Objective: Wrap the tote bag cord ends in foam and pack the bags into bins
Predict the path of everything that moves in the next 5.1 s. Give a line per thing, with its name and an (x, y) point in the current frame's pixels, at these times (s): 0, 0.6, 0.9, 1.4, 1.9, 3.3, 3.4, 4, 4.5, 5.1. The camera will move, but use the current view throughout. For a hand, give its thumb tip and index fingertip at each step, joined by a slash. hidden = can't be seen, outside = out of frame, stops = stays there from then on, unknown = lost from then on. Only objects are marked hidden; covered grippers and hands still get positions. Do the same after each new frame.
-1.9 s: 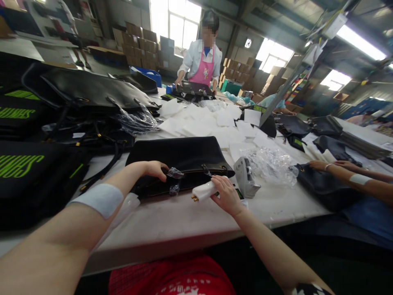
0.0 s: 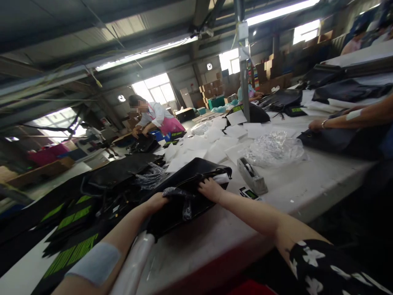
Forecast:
black leather tote bag: hidden (184, 194) (184, 194) (181, 204) (180, 196) (176, 198) (177, 199) (176, 199) (173, 199) (173, 195)
white foam-wrapped cord end: (218, 179) (221, 185) (224, 184) (226, 189) (209, 199) (225, 194) (225, 194) (225, 194) (225, 194) (225, 189)
right hand: (201, 190)/(198, 190) (212, 200)/(207, 199) (207, 194)/(204, 195) (209, 199)/(209, 199) (210, 202)/(206, 201) (211, 187)/(210, 188) (211, 187)/(209, 188) (194, 199)/(188, 196) (193, 198)/(188, 201) (230, 196)/(222, 196)

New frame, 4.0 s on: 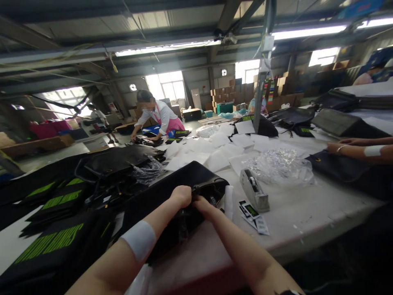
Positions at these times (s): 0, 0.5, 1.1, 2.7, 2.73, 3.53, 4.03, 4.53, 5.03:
black leather tote bag: (172, 201) (169, 200) (170, 196) (173, 202) (174, 202) (176, 202) (178, 197) (176, 193) (178, 196)
white foam-wrapped cord end: (229, 202) (229, 202) (226, 200) (217, 190) (217, 190) hidden hidden hidden hidden
white foam-wrapped cord end: (141, 281) (141, 281) (141, 281) (141, 281) (141, 281) (141, 281) outside (159, 267) (171, 234)
left hand: (190, 196)/(188, 197) (190, 195)/(190, 197) (185, 190)/(185, 192) (192, 189)/(192, 193) (192, 189)/(192, 193) (197, 199)/(194, 201) (194, 189)/(191, 189) (193, 187)/(189, 188) (189, 195)/(191, 191)
right hand: (191, 204)/(185, 199) (190, 203)/(185, 204) (230, 209)/(222, 206) (196, 193)/(194, 193) (199, 194)/(196, 195) (214, 203)/(211, 198) outside unknown

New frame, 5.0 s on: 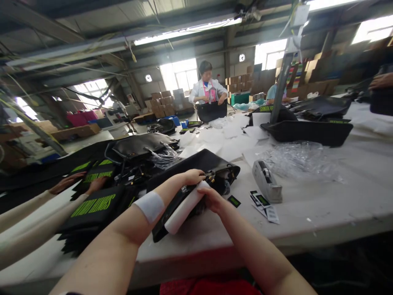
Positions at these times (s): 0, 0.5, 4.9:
black leather tote bag: (192, 180) (190, 180) (201, 186)
white foam-wrapped cord end: (187, 208) (195, 211) hidden
left hand: (202, 180)/(204, 177) (187, 208)/(189, 193) (199, 204)/(194, 198)
right hand: (198, 191)/(195, 188) (205, 187)/(205, 188) (181, 235)/(182, 214)

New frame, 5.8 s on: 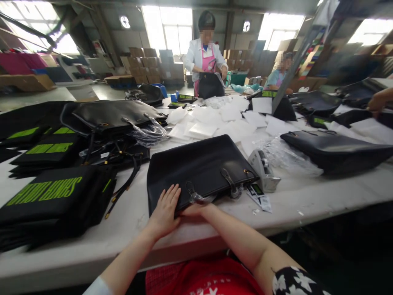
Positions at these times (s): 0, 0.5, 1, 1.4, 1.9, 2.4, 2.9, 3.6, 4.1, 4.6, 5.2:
black leather tote bag: (198, 174) (194, 175) (194, 175) (195, 177) (195, 178) (192, 180) (180, 173) (195, 95) (171, 188) (176, 186) (171, 189)
left hand: (176, 214)/(181, 190) (180, 204)/(181, 187) (175, 206)/(179, 189) (176, 207)/(177, 190) (178, 210)/(177, 191) (150, 205)/(152, 204) (151, 189)/(161, 189) (136, 199)/(143, 193) (139, 200)/(137, 197) (146, 201)/(144, 201) (133, 193)/(126, 194)

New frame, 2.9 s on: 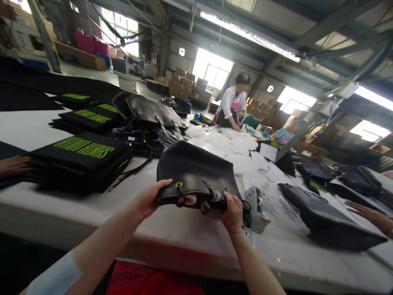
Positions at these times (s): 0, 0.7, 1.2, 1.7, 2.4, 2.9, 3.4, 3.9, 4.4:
black leather tote bag: (198, 176) (232, 128) (180, 187) (184, 187) (180, 187) (178, 185) (180, 178) (181, 177) (184, 179)
black and green hang tag: hidden (226, 212) (226, 212) (226, 212) (226, 212) (226, 212) (226, 213) (240, 210) hidden
left hand: (171, 179)/(176, 183) (157, 182)/(157, 181) (149, 186)/(146, 183) (153, 189)/(149, 190) (146, 179)/(137, 177) (189, 210)/(195, 196) (179, 191)/(184, 181) (182, 189)/(186, 180) (217, 244)/(219, 224)
right hand: (220, 203)/(225, 192) (243, 155)/(244, 154) (201, 199)/(195, 200) (196, 201)/(193, 202) (181, 217)/(177, 221) (217, 236)/(216, 241) (232, 218)/(235, 208) (240, 215)/(236, 216) (220, 233)/(214, 237)

